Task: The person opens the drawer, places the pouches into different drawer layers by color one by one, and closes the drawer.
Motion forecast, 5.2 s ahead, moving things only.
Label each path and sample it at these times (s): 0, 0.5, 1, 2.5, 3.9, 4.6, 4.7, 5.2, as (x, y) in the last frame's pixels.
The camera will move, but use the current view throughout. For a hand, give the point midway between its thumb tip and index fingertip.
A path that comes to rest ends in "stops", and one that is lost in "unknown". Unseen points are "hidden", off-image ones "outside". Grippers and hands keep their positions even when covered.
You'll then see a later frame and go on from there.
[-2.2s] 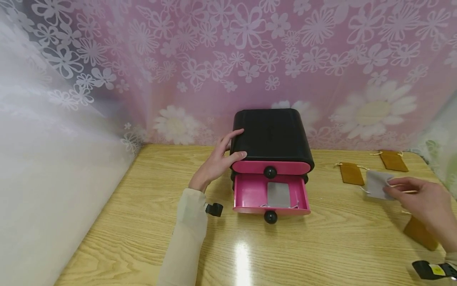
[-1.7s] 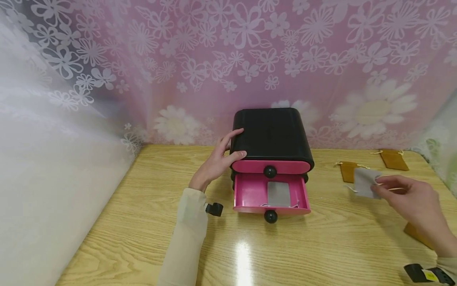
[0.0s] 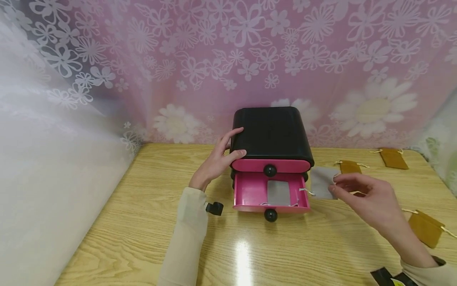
gray drawstring pouch: (324, 183) (299, 183) (288, 185) (277, 189) (280, 185) stops
right hand: (336, 186) (313, 185) (301, 188) (290, 192) (298, 216) (282, 223) (282, 222) (279, 217)

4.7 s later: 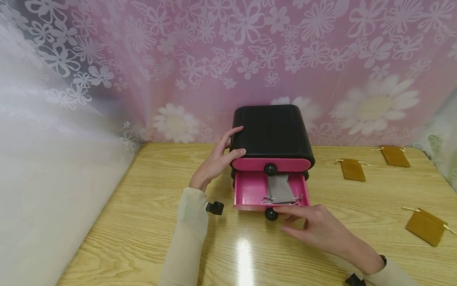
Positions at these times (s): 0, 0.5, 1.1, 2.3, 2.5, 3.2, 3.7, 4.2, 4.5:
pink drawer with black knob: (271, 196) (271, 195) (271, 193) (271, 187) (271, 185) (270, 183) (270, 179) stops
right hand: (282, 221) (280, 217) (278, 213) (276, 199) (276, 197) (275, 191) (275, 186) stops

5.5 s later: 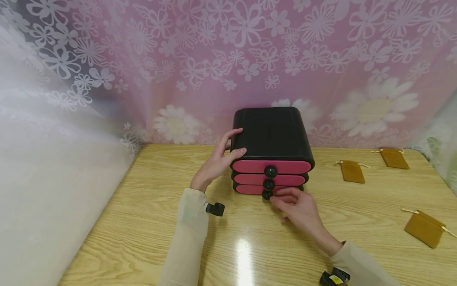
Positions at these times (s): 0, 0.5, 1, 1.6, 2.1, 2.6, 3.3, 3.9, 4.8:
pink drawer with black knob: (268, 190) (268, 190) (268, 190) (268, 194) (269, 194) (269, 194) (269, 199) (269, 198) (271, 204)
right hand: (278, 196) (273, 196) (273, 195) (274, 203) (274, 203) (273, 203) (275, 213) (270, 214) (275, 226)

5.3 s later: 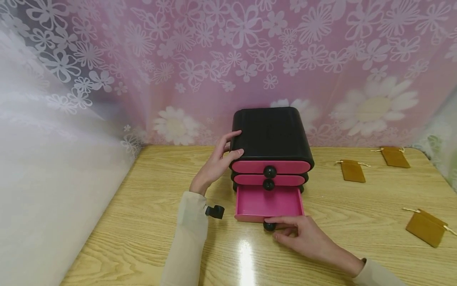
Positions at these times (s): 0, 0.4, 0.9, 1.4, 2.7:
right hand: (273, 229) (274, 229) (274, 230) (285, 228) (339, 205)

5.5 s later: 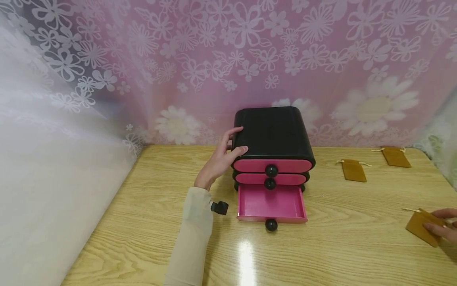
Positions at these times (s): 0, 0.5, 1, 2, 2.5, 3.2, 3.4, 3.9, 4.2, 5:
brown drawstring pouch: hidden hidden (396, 209) (352, 200) (337, 201) (328, 201) (326, 201) (319, 201) (312, 201) (292, 199)

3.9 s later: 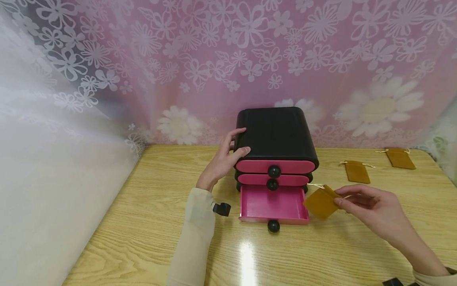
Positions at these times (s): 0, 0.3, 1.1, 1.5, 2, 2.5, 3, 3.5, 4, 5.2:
brown drawstring pouch: (322, 203) (316, 203) (294, 200) (286, 204) (277, 207) stops
right hand: (340, 198) (334, 198) (310, 198) (299, 200) (290, 203) (295, 201) (315, 193) (329, 187) (355, 172) (366, 175)

